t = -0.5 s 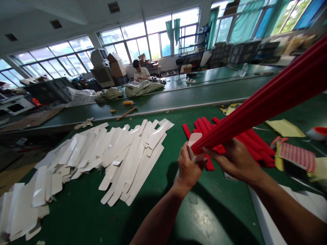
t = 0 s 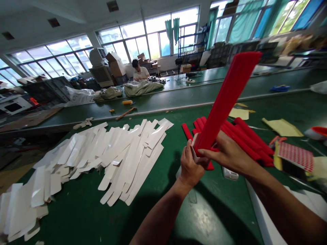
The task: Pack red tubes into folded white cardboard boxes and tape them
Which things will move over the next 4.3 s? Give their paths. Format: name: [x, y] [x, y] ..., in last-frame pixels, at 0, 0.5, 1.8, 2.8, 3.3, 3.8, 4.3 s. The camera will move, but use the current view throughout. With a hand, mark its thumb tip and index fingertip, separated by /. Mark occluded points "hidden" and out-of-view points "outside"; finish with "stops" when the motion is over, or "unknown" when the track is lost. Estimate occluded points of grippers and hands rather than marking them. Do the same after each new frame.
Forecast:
long white cardboard box: [195, 153] [192, 153] [191, 146] [189, 158] [189, 162] [190, 157] [196, 160]
bundle of red tubes: [226, 102] [233, 111] [193, 145] hidden hidden hidden hidden
white and yellow tape dispenser: [230, 172] [230, 172] [230, 172] [230, 172] [230, 172] [230, 172] [232, 166]
left hand: [207, 157]/[190, 140] [201, 155]/[187, 139] [192, 150]/[191, 142] [189, 146]/[191, 137] [189, 149]/[194, 141] [191, 151]/[198, 142] [192, 152]/[200, 144]
right hand: [200, 149]/[199, 142] [199, 151]/[195, 139] [191, 140]/[191, 138] [181, 153]/[185, 138] [181, 156]/[182, 139] [184, 160]/[182, 142] [231, 169]/[235, 172]

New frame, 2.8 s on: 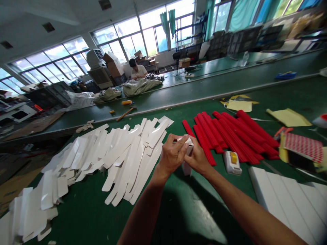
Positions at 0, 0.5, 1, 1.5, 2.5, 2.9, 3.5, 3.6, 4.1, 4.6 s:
long white cardboard box: [188, 157] [188, 160] [192, 156] [202, 158] [191, 158] [191, 163] [189, 164] [187, 162] [185, 156] [185, 153]
left hand: [186, 144]/[188, 135] [187, 148]/[192, 140] [189, 149]/[195, 140] [191, 151]/[198, 142] [190, 150]/[195, 142] [190, 150]/[196, 144] [191, 151]/[184, 133] [190, 150]/[183, 133] [189, 152]/[189, 138] [189, 158]/[192, 142]
right hand: [179, 151]/[183, 136] [179, 154]/[179, 137] [183, 158]/[181, 141] [233, 164]/[238, 167] [231, 174]/[238, 176] [233, 177]/[239, 178] [198, 151]/[200, 158] [194, 150]/[197, 157] [190, 149]/[198, 156] [188, 153]/[195, 161]

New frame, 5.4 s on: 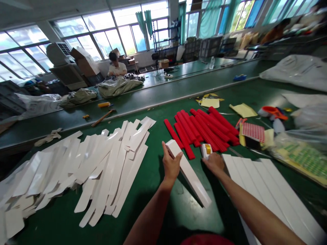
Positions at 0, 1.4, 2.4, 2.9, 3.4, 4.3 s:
long white cardboard box: [188, 174] [208, 180] stops
long white cardboard box: hidden [141, 170] [168, 164] [167, 143] [171, 144] [168, 146]
bundle of red tubes: [184, 140] [184, 140] [184, 140] [183, 138] [227, 79] [225, 90]
white and yellow tape dispenser: [207, 151] [165, 143] [164, 143] hidden hidden hidden
left hand: [182, 154]/[165, 144] [145, 171]/[137, 166] [163, 143]/[148, 135] [179, 147]/[156, 134] [184, 149]/[165, 137] [184, 152]/[164, 141]
right hand: [203, 157]/[211, 156] [165, 149]/[170, 142] [175, 175]/[173, 171] [183, 146]/[186, 148] [202, 146]/[195, 131] [171, 151]/[171, 144]

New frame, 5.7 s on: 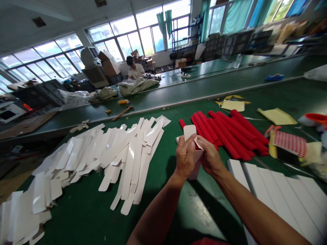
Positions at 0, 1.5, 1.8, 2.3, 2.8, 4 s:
long white cardboard box: [193, 153] [193, 155] [191, 157] [187, 154] [181, 155] [178, 158]
left hand: [192, 145]/[194, 134] [194, 149]/[199, 141] [192, 151]/[198, 140] [188, 150]/[191, 139] [173, 151]/[177, 141] [174, 161]/[179, 150]
right hand: [196, 141]/[191, 137] [186, 155]/[188, 137] [184, 155]/[185, 138] [180, 154]/[179, 142] [190, 147]/[188, 143] [183, 141]/[185, 141]

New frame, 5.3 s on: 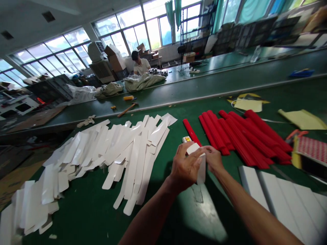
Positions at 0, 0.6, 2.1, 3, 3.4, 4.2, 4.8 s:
long white cardboard box: [255, 195] [255, 195] [255, 195] outside outside stops
long white cardboard box: [198, 162] [222, 173] [264, 231] outside outside stops
long white cardboard box: hidden hidden hidden hidden hidden [143, 169] [168, 176]
row of closed white boxes: [298, 211] [298, 211] [298, 211] outside outside hidden hidden
left hand: [200, 160]/[204, 149] [216, 165]/[203, 141] [238, 214]/[222, 187] unknown

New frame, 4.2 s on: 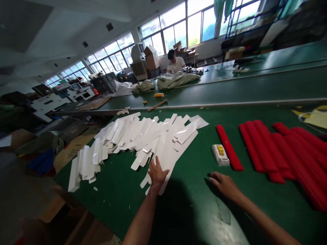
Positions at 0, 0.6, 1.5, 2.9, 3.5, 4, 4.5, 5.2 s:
long white cardboard box: [166, 162] [197, 176] [225, 166] [280, 198] [276, 181] [260, 167] [257, 173] [258, 183]
bundle of red tubes: [229, 147] [229, 147] [229, 147] hidden [257, 178] [248, 164] [248, 162] hidden
left hand: [166, 169]/[156, 156] [162, 175]/[175, 172] [235, 157]/[201, 135] [305, 217]/[250, 163] [291, 196]/[249, 155] [278, 183]/[247, 152] [263, 168]/[255, 157] [264, 175]/[252, 159]
right hand: [210, 177]/[210, 180] [205, 187]/[193, 155] [235, 138]/[232, 146] outside [307, 193]/[275, 164] [279, 164]/[264, 157] [263, 157]/[255, 148] [275, 163]/[264, 158]

